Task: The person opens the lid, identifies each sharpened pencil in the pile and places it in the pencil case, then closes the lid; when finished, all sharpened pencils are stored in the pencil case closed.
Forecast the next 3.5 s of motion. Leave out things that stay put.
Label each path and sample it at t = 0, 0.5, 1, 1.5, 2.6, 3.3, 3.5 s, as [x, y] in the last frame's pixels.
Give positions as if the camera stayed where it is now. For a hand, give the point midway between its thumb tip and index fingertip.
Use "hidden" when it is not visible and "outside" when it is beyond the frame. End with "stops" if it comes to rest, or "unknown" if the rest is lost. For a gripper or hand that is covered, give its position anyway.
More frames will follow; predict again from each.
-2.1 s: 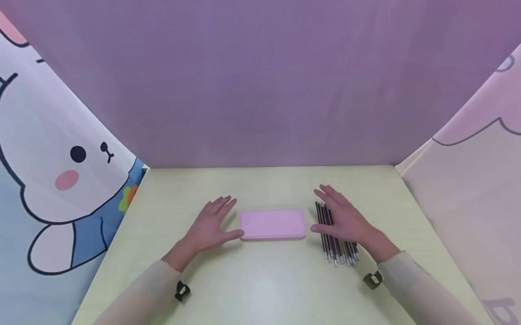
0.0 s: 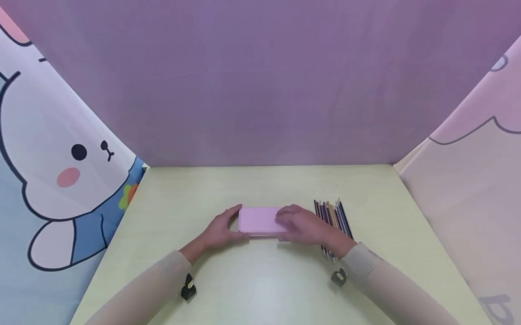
right hand: [276, 230] [271, 226] [270, 224] [270, 223] [269, 222] [282, 215] [287, 214]

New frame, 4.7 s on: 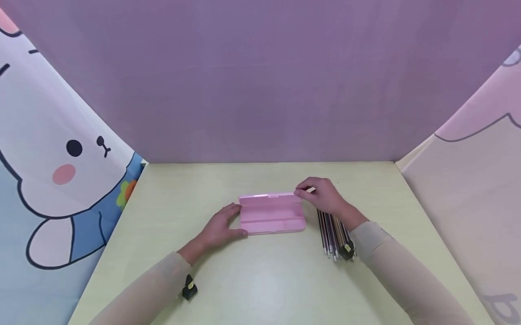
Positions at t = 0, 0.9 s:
right hand: [294, 193] [302, 184]

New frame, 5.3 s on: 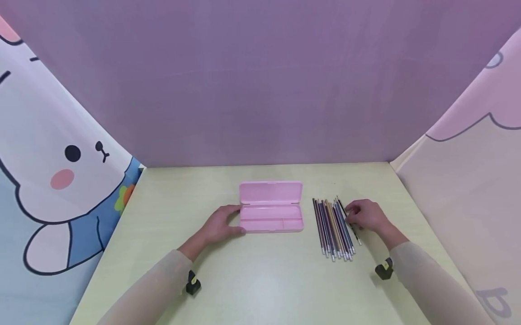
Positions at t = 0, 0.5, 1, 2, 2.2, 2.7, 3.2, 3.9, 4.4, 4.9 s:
black pencil: [349, 220] [352, 217] [342, 198] [282, 194] [280, 198] [276, 207] [274, 215] hidden hidden hidden
right hand: [345, 215] [348, 211] [339, 194] [281, 195] [279, 198] [274, 208] [272, 215] [275, 211] [292, 200] [325, 203]

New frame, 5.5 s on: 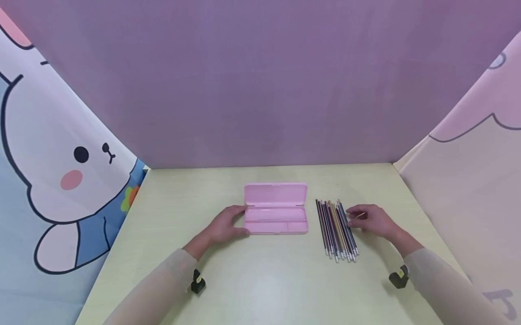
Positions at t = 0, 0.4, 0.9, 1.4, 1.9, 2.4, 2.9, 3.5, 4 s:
dark blue pencil: [348, 227] [348, 227] [348, 226] [352, 225] [354, 223] [355, 222] [348, 209] [319, 198] [292, 194]
right hand: [347, 218] [346, 219] [346, 219] [347, 218] [349, 218] [350, 216] [345, 206] [315, 197] [291, 195]

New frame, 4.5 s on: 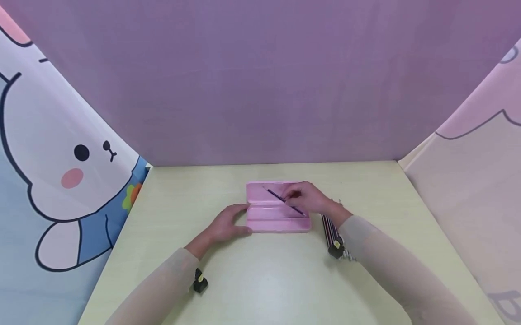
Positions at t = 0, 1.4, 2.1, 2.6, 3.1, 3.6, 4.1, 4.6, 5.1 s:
dark blue pencil: [285, 200] [278, 216] stops
right hand: [282, 201] [283, 206] [323, 206] [344, 211] [346, 217] [347, 218] [346, 219] [349, 219] [349, 214]

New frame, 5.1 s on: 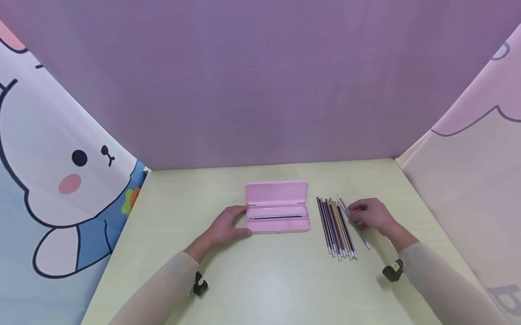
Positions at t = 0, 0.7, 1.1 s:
gray-blue pencil: [353, 221] [330, 194] [305, 191]
right hand: [348, 213] [327, 192] [302, 190]

